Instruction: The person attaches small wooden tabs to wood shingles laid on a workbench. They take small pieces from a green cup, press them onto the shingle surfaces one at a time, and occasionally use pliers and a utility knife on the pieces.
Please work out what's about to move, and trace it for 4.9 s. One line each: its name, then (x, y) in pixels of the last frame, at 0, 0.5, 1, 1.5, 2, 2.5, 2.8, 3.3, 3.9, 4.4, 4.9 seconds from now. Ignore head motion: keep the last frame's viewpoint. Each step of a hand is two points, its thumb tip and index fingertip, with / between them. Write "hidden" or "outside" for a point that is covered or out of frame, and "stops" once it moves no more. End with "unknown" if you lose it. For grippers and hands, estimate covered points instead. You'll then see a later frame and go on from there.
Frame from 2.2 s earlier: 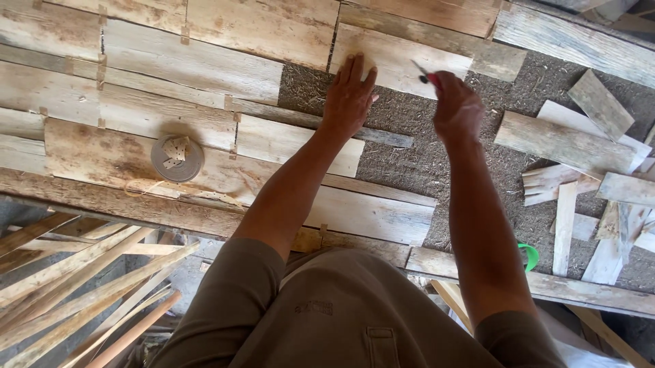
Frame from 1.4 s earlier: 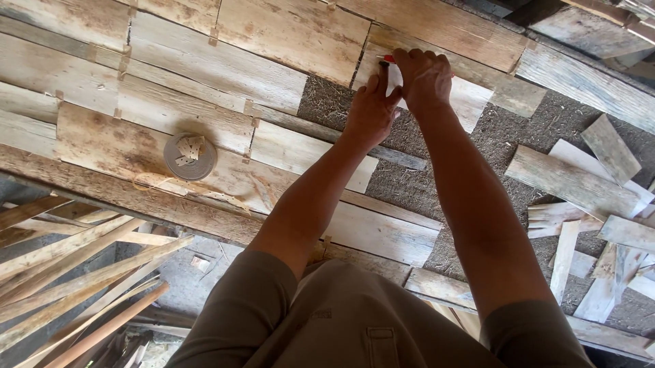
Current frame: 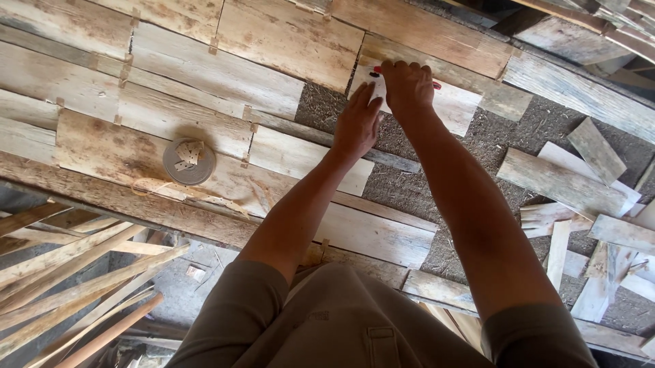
pale wood veneer shingle: (414, 99) (413, 102) (462, 158) (468, 186) (463, 180) (462, 179) (457, 175) stops
red utility knife: (383, 71) (397, 72) (500, 126) (499, 157) (490, 151) (487, 157) (483, 159) (477, 166) (474, 179) (470, 187) (467, 195)
left hand: (379, 113)/(379, 96) (392, 111)/(386, 104) (451, 134)/(447, 124) (466, 185)/(470, 168) (439, 226)/(459, 196) (437, 224)/(457, 195) (435, 223)/(455, 192) (433, 222)/(452, 190) (433, 217)/(454, 188) stops
right hand: (393, 83)/(389, 70) (408, 81)/(408, 76) (499, 136)/(506, 120) (499, 166)/(503, 155) (489, 166)/(494, 149) (487, 169)/(492, 152) (485, 174)/(491, 155) (479, 181)/(481, 164) (475, 193)/(479, 174) (471, 201)/(475, 183) (467, 211)/(474, 191)

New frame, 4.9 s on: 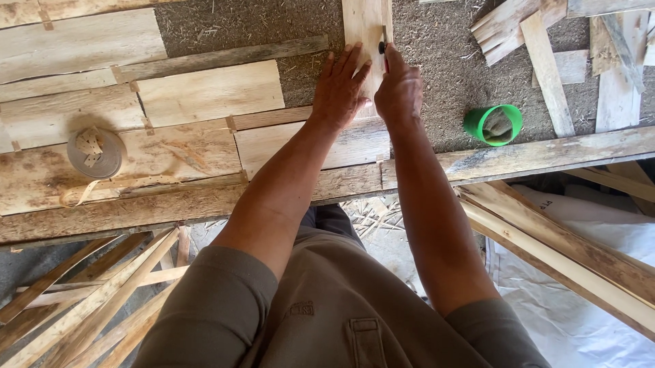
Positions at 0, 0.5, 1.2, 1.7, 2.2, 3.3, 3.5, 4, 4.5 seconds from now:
pale wood veneer shingle: (366, 41) (366, 39) (369, 39) (362, 37) (361, 36) (362, 30) stops
red utility knife: (385, 57) (384, 73) (386, 96) (385, 108) (384, 113) (387, 125) (386, 129) (415, 123) (441, 95)
left hand: (369, 104)/(372, 56) (370, 102)/(369, 56) (369, 101)/(369, 56) (347, 88)/(384, 60) (351, 88)/(384, 57) (355, 89)/(386, 57) (353, 84)/(390, 55) (360, 83)/(382, 43) (358, 80)/(381, 48)
right hand: (394, 74)/(391, 47) (391, 90)/(389, 67) (393, 101)/(388, 89) (391, 113)/(387, 98) (392, 120)/(389, 105) (392, 143)/(391, 118) (392, 142)/(391, 124) (419, 134)/(423, 117) (408, 101)/(414, 96)

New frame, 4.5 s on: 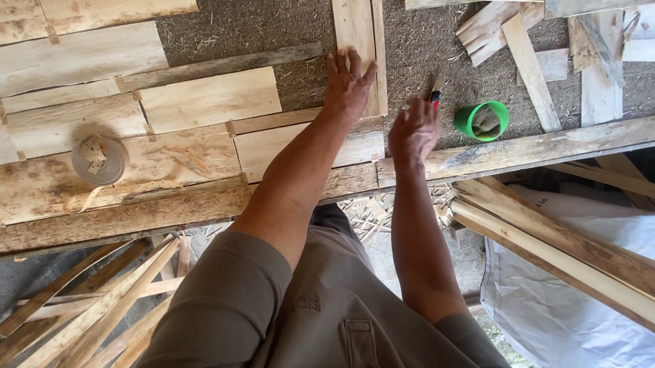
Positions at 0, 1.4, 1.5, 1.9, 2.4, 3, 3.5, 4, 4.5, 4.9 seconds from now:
pale wood veneer shingle: (354, 41) (363, 59) (364, 60) (331, 61) (279, 17) outside stops
red utility knife: (435, 102) (448, 117) stops
left hand: (355, 88)/(377, 58) (351, 87)/(354, 62) (352, 88)/(349, 62) (322, 57)/(314, 54) (259, 34)/(260, 38) (200, 32)/(199, 9) (202, 33)/(209, 9) (203, 38)/(207, 3) (210, 26)/(213, 11) (208, 19)/(208, 8)
right hand: (404, 108)/(409, 102) (350, 127)/(386, 105) (349, 128)/(386, 107) (355, 132)/(378, 95) (339, 40)/(344, 38) outside outside outside (339, 4)/outside (334, 2)/outside

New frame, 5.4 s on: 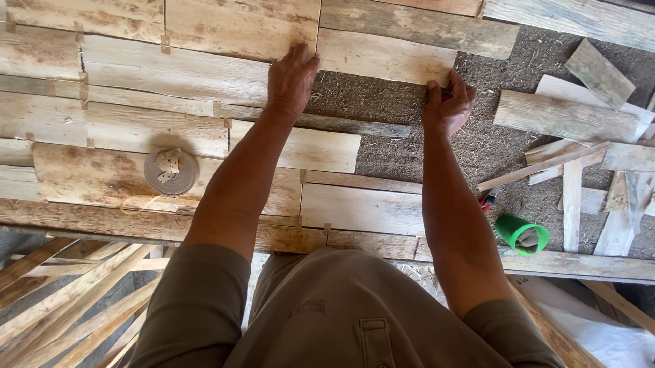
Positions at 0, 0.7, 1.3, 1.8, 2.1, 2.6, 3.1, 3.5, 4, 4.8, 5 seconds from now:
left hand: (314, 61)/(317, 58) (306, 67)/(318, 57) (300, 71)/(311, 61) (298, 76)/(326, 52) (302, 67)/(319, 61) (299, 73)/(324, 59) (295, 76)/(323, 57) (298, 79)/(322, 56) (300, 78)/(325, 53) (384, 102)/(362, 63) (388, 107)/(380, 66)

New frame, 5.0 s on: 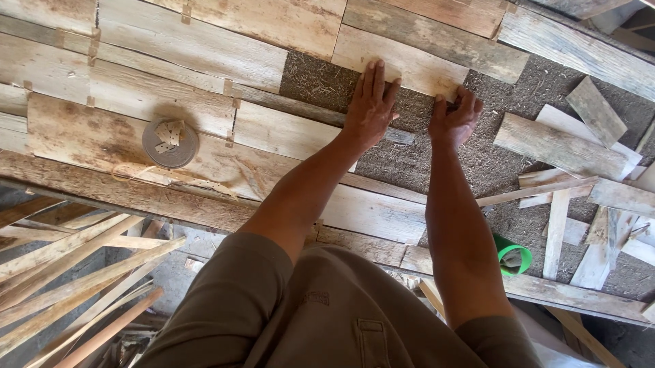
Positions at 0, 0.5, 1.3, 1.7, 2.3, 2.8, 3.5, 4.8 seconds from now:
pale wood veneer shingle: (400, 63) (399, 63) (395, 51) (387, 52) (387, 52) (387, 52) (387, 52) hidden
small brown tape tab: hidden hidden hidden hidden hidden hidden (159, 119) (352, 270)
left hand: (402, 114)/(401, 74) (398, 112)/(401, 74) (404, 113)/(394, 68) (355, 215)/(349, 215) (191, 215)/(194, 221) (160, 120)/(155, 117) (155, 119)/(161, 121) (347, 288)/(350, 278)
right hand: (439, 97)/(458, 91) (459, 103)/(474, 91) (432, 242)/(439, 235) (432, 241)/(432, 253) (365, 251)/(368, 247) (318, 238)/(320, 233) (311, 237)/(313, 233) (360, 264)/(361, 255)

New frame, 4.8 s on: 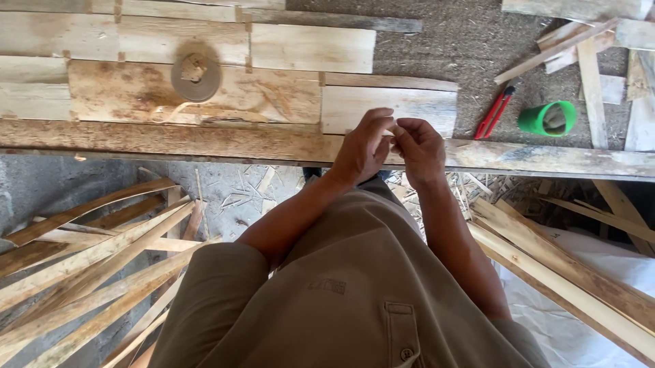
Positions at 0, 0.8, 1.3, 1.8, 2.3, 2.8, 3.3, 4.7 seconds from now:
small brown tape tab: (392, 128) (540, 125) (530, 105) (538, 107) (547, 105) (538, 107) (529, 99) (510, 86)
left hand: (391, 137)/(392, 118) (536, 123)/(540, 117) (521, 96)/(516, 87) (533, 99)/(501, 94) (527, 91)/(509, 88) (528, 103)/(527, 87) (530, 94)/(534, 80) (511, 83)/(500, 68)
right hand: (399, 129)/(398, 123) (536, 129)/(541, 127) (539, 109)/(554, 105) (540, 104)/(557, 105) (553, 108)/(574, 106) (548, 107)/(566, 99) (529, 100)/(538, 102) (519, 83)/(515, 87)

